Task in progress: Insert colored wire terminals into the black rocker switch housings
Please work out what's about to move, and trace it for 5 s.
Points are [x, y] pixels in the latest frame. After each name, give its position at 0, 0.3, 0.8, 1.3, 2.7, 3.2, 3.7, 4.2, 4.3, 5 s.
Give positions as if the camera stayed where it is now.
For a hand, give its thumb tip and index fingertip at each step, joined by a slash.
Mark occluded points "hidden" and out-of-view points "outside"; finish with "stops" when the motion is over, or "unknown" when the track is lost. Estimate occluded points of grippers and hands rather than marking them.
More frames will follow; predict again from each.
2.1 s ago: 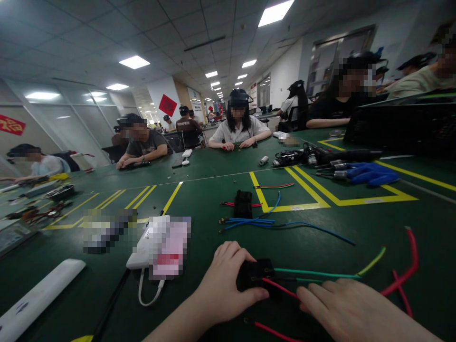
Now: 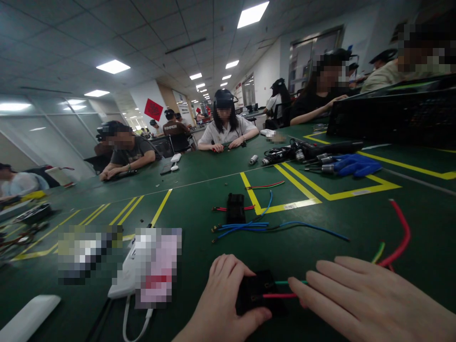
red wire with terminal: [346, 287] [338, 287] [337, 291] [340, 288] [340, 283] [332, 283] [337, 284] [342, 285] stops
right hand: [329, 288]/[296, 298] [330, 286]/[305, 302] [328, 290]/[308, 307] [325, 290]/[303, 307] [331, 295]/[300, 300] [328, 284]/[304, 300] unknown

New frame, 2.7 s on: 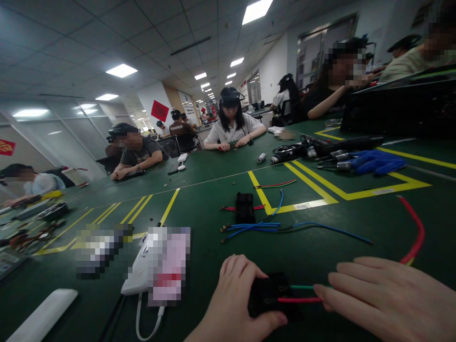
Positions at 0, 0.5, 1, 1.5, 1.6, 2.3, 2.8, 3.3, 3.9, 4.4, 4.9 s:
red wire with terminal: [363, 289] [355, 289] [361, 290] [367, 292] [368, 292] [368, 293] [386, 302] [367, 294] [379, 284] [375, 281] [375, 280]
left hand: [280, 327]/[268, 286] [276, 327]/[267, 288] [274, 325]/[266, 287] [275, 323]/[266, 286] [275, 323]/[266, 287] [276, 322]/[268, 288] [279, 320]/[269, 287] [282, 320]/[272, 286] [289, 319]/[271, 285] stops
right hand: [353, 301]/[318, 305] [349, 289]/[323, 306] unknown

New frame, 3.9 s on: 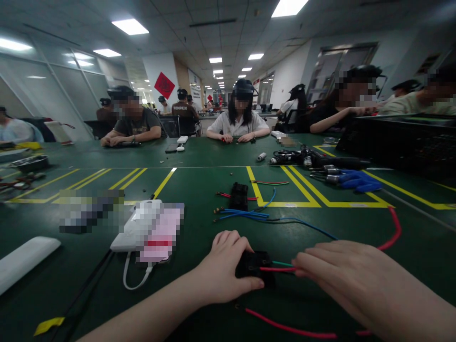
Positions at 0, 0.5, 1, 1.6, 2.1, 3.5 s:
red wire with terminal: [342, 266] [339, 264] [340, 264] [341, 265] [341, 265] [337, 256]
right hand: [313, 265]/[299, 281] [315, 262]/[302, 280] [320, 259]/[301, 277] [318, 263]/[301, 279] [318, 267]/[306, 285] [320, 263]/[295, 268]

